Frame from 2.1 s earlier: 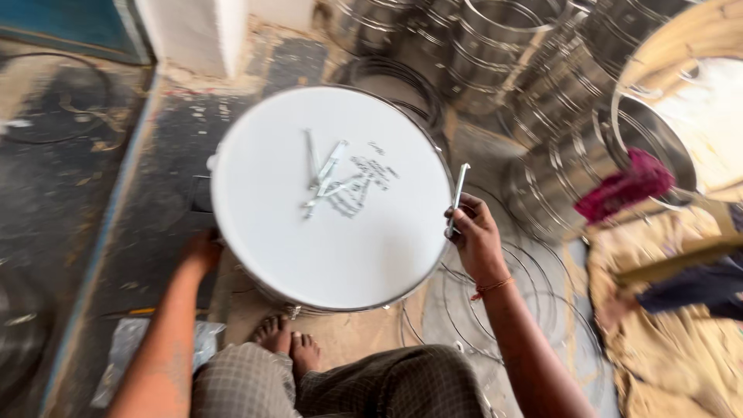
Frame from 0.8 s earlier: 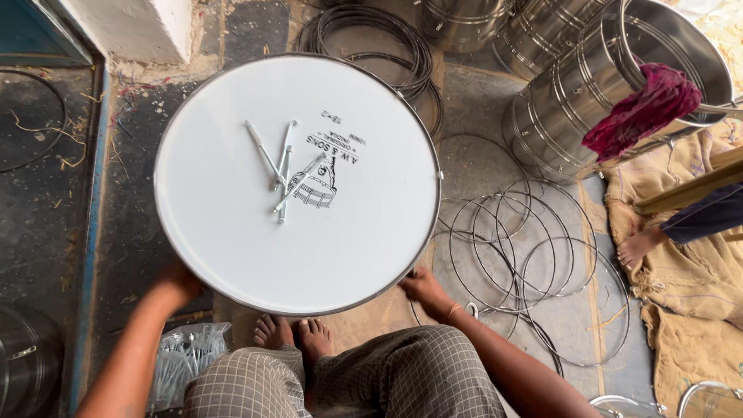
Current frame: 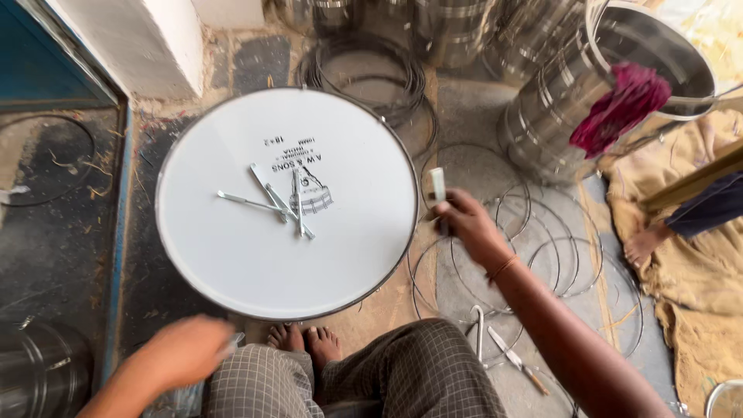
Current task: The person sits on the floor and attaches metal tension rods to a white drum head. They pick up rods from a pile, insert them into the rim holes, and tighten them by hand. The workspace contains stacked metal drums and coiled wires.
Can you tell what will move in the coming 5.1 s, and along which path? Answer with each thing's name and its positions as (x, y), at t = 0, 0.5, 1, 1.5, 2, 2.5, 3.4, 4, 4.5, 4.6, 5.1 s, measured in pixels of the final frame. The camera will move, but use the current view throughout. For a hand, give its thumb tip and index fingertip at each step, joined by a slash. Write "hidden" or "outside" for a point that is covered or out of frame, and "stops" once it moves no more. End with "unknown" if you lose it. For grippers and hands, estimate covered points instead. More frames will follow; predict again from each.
metal tension rod: (440, 197) (302, 204) (291, 196) (294, 202) (310, 204) (309, 205) (304, 202) (431, 147) (423, 199) (422, 201) (410, 206)
left hand: (227, 352)/(218, 349) (310, 198)/(307, 201) (300, 193)/(295, 202) (299, 194)/(296, 202) (315, 200)/(309, 210) (317, 203)/(312, 210) (314, 200)/(309, 207) (368, 181)/(355, 169) (373, 168)/(363, 167) (374, 169)/(364, 168) (409, 215)/(402, 196)
right hand: (440, 203)/(429, 199) (314, 229)/(311, 225) (310, 239)/(316, 216) (327, 240)/(318, 218) (317, 246)/(335, 234) (315, 236)/(320, 228) (324, 237)/(332, 235) (437, 143)/(438, 140) (418, 204)/(423, 200) (417, 204)/(422, 201) (409, 211)/(411, 203)

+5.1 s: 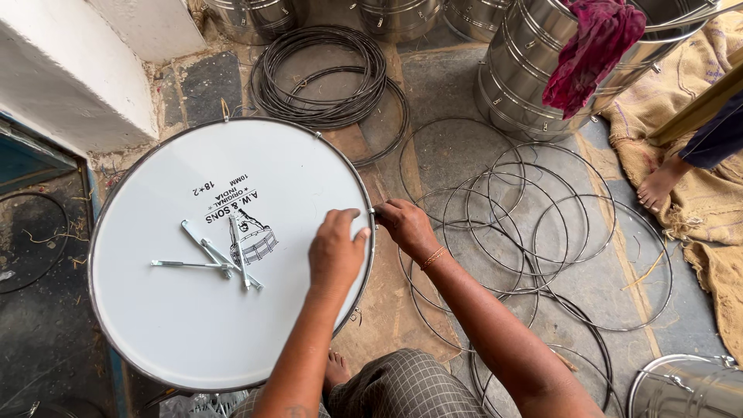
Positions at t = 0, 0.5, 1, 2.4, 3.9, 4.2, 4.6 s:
right hand: (374, 219)/(376, 209) (392, 239)/(389, 231) (377, 231)/(376, 225) (376, 233)/(380, 208) (385, 240)/(383, 210) (391, 224)/(392, 212) (385, 230)/(379, 224)

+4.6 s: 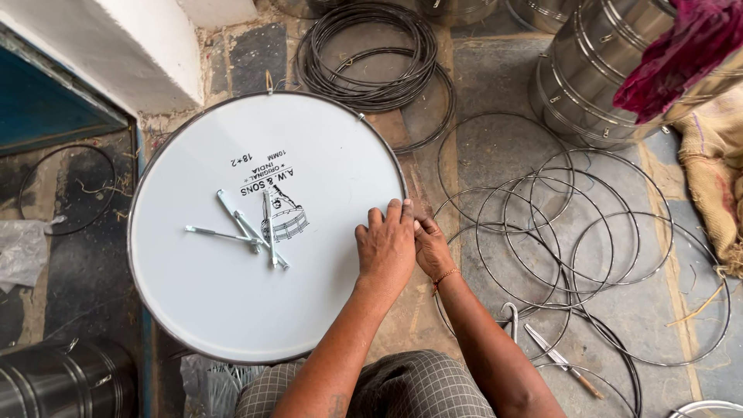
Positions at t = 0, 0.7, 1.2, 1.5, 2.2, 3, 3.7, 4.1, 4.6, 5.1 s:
metal tension rod: (409, 206) (410, 205) (411, 205) (414, 204) (395, 195) stops
metal tension rod: (271, 229) (271, 229) (271, 229) (271, 229) (268, 218) (218, 204) (224, 204) (233, 205) stops
left hand: (406, 231)/(404, 204) (405, 234)/(403, 204) (407, 238)/(405, 208) (405, 234)/(404, 204) (221, 204)/(221, 197) (252, 207)/(240, 212) (254, 210)/(250, 211) (262, 213)/(254, 215) (263, 222)/(252, 227) (261, 219)/(249, 230)
right hand: (415, 224)/(410, 217) (403, 222)/(404, 218) (405, 223)/(404, 214) (423, 212)/(425, 206) (285, 246)/(299, 238) (255, 242)/(265, 218) (292, 233)/(277, 211) (265, 242)/(265, 218) (257, 253)/(270, 241) (265, 259)/(273, 242)

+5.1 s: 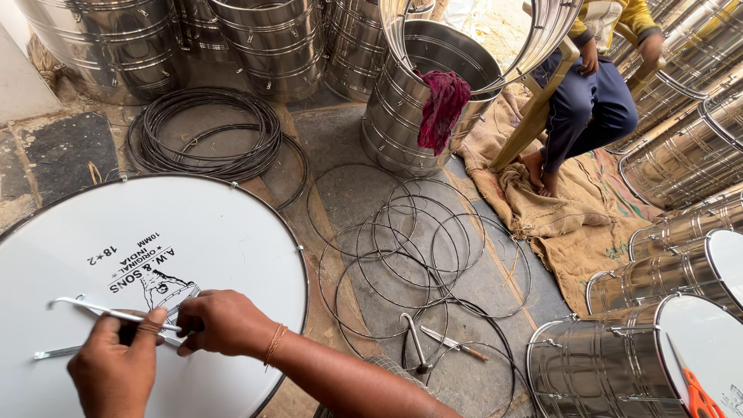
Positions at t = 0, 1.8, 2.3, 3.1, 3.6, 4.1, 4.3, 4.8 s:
metal tension rod: (118, 313) (311, 243) (291, 209) (299, 266) (288, 276) (284, 271) (288, 274) (287, 277)
right hand: (181, 352)/(185, 331) (304, 242)/(297, 249) (286, 212)/(285, 214) (291, 276)/(295, 270) (288, 283)/(291, 277) (297, 286)/(296, 278) (299, 313)/(301, 308) (289, 302)/(289, 297)

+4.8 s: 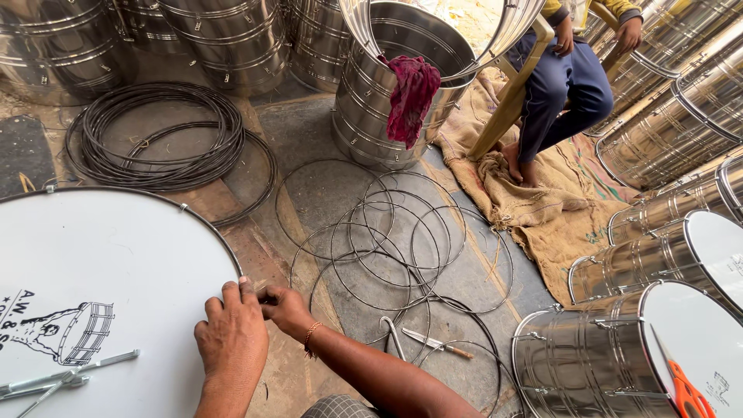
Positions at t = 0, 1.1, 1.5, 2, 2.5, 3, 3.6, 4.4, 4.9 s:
right hand: (254, 308)/(255, 303) (249, 306)/(249, 291) (248, 306)/(252, 290) (252, 306)/(255, 283) (253, 306)/(254, 288) (280, 277)/(280, 255) (263, 312)/(261, 273) (253, 304)/(254, 295) (257, 302)/(253, 295)

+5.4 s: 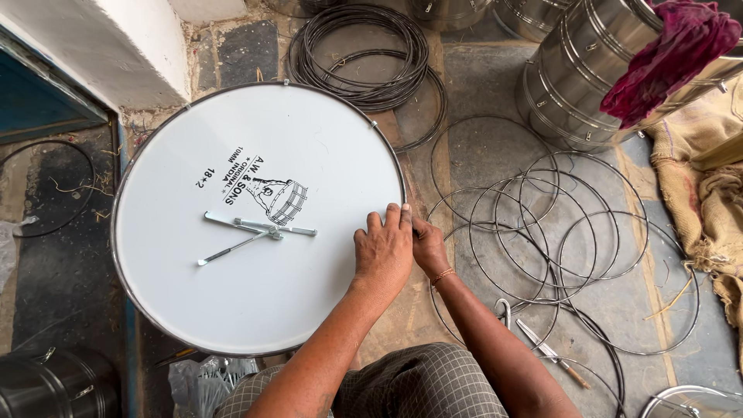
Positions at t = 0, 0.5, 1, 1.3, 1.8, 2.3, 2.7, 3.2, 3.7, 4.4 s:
metal tension rod: (406, 210) (404, 207) (370, 223) stops
metal tension rod: (233, 247) (233, 247) (233, 247) (230, 237) (211, 232) (182, 231) (181, 234) (202, 232) (216, 237) (275, 222)
left hand: (399, 246)/(401, 209) (400, 241)/(399, 208) (208, 242)/(205, 233) (256, 263)/(249, 265) (228, 230)/(230, 233) (209, 224)/(209, 229) (200, 224)/(203, 229) (226, 228)/(224, 232) (233, 235)/(229, 242) (130, 226)/(149, 228)
right hand: (403, 231)/(405, 231) (399, 233)/(404, 227) (268, 236)/(259, 222) (272, 229)/(271, 221) (250, 246)/(250, 228) (250, 260)/(233, 240) (267, 253)/(241, 234) (254, 256)/(240, 243) (248, 274)/(260, 259) (275, 211)/(276, 211)

